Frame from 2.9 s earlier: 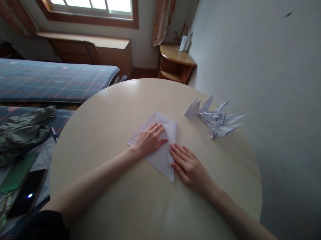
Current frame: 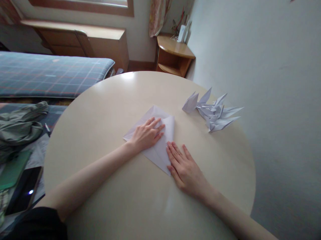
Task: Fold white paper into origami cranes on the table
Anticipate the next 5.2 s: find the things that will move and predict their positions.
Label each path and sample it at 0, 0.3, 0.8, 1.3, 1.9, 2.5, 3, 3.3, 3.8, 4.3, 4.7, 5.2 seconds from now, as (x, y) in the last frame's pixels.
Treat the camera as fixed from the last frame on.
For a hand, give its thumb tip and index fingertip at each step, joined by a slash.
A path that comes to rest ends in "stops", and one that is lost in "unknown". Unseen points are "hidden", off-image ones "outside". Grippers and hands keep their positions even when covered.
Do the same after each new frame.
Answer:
left hand: (163, 133)/(165, 127) (162, 133)/(165, 127) (163, 133)/(164, 126) (163, 134)/(164, 126) (163, 134)/(164, 127) (162, 134)/(165, 126) (161, 134)/(164, 127) (161, 134)/(166, 123) (161, 160)/(159, 152) (162, 181)/(165, 158) (159, 165)/(160, 163) (143, 134)/(141, 136)
right hand: (170, 165)/(164, 147) (170, 166)/(164, 148) (170, 166)/(166, 148) (170, 176)/(167, 156) (167, 194)/(167, 177) (177, 172)/(171, 171) (171, 142)/(178, 146) (172, 143)/(178, 147) (177, 137)/(175, 141) (178, 145)/(170, 144) (176, 148)/(167, 145) (172, 137)/(174, 141)

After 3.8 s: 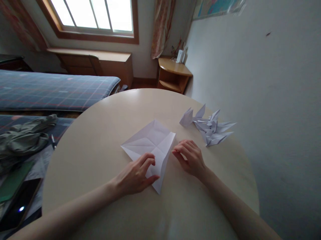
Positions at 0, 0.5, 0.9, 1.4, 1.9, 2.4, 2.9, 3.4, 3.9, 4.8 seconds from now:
white square sheet of paper: (153, 149) (152, 148) (151, 147) (152, 147) (153, 149) (152, 157) (152, 168) (154, 175) stops
left hand: (158, 174)/(156, 166) (159, 197)/(162, 172) (155, 180)/(156, 178) (141, 147)/(140, 149) (141, 150)/(142, 150) (146, 161)/(146, 162) (157, 181)/(155, 178) (163, 181)/(168, 167) (162, 179)/(167, 168) (162, 180)/(166, 168)
right hand: (174, 151)/(173, 155) (176, 159)/(168, 158) (174, 162)/(165, 159) (170, 150)/(172, 155) (169, 163)/(161, 156) (173, 171)/(165, 160) (173, 166)/(167, 153) (174, 166)/(166, 154) (173, 166)/(165, 155) (177, 152)/(170, 144)

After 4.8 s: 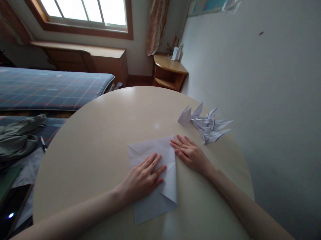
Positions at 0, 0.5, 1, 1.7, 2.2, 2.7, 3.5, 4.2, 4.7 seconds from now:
right hand: (176, 151)/(168, 143) (179, 143)/(172, 136) (171, 153)/(169, 141) (173, 151)/(170, 140) (176, 156)/(170, 141) (175, 156)/(170, 142) (176, 140)/(171, 128) (178, 134)/(172, 125) (179, 133)/(177, 135)

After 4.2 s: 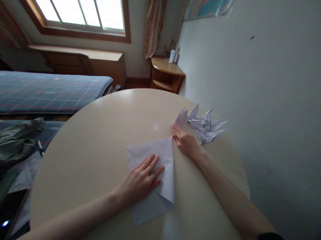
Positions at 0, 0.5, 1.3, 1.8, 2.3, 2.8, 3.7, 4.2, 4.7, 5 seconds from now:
white square sheet of paper: (151, 177) (151, 175) (155, 175) (155, 169) (154, 166) (154, 167) (162, 172) (163, 173) (161, 169) (159, 167)
left hand: (160, 181)/(163, 168) (160, 180)/(164, 168) (160, 182)/(160, 153) (147, 158)/(143, 140) (139, 155)/(129, 134) (133, 149)/(127, 128) (148, 175)/(158, 164) (151, 176)/(161, 163) (144, 158)/(137, 139) (139, 155)/(134, 137)
right hand: (176, 135)/(170, 126) (176, 134)/(175, 136) (167, 142)/(167, 151) (169, 149)/(165, 143) (169, 148)/(161, 141) (167, 151)/(161, 142) (172, 148)/(162, 140) (168, 147)/(161, 138) (167, 147)/(165, 134) (168, 147)/(165, 134)

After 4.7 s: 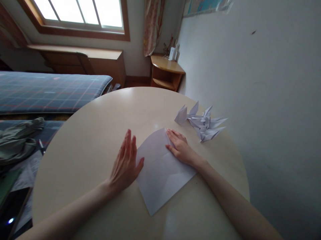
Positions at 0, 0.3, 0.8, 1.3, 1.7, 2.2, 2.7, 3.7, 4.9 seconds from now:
white square sheet of paper: (160, 167) (159, 164) (157, 162) (159, 163) (162, 166) (162, 167) (162, 169) (165, 175) (165, 180)
left hand: (143, 156)/(136, 137) (138, 153)/(133, 135) (128, 143)/(130, 134) (134, 149)/(129, 139) (141, 153)/(146, 144) (143, 161)/(153, 146) (145, 167)/(160, 155) (156, 180)/(163, 158) (160, 196)/(161, 164)
right hand: (167, 145)/(165, 132) (167, 144)/(165, 132) (168, 143)/(166, 133) (172, 141)/(165, 134) (174, 142)/(165, 134) (175, 142)/(165, 134) (172, 142)/(163, 131) (162, 145)/(158, 134) (161, 149)/(158, 139)

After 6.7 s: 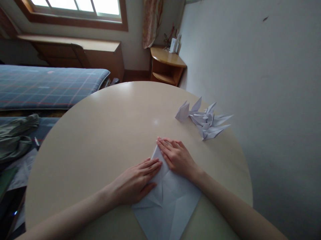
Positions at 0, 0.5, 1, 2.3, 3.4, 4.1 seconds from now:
left hand: (156, 184)/(165, 167) (155, 185)/(163, 170) (155, 185)/(163, 169) (158, 194)/(161, 177) (160, 199)/(162, 176) (160, 199)/(162, 176)
right hand: (163, 153)/(155, 142) (163, 153)/(156, 142) (162, 152)/(156, 141) (155, 155)/(154, 148) (156, 150)/(161, 153) (162, 138)/(166, 143)

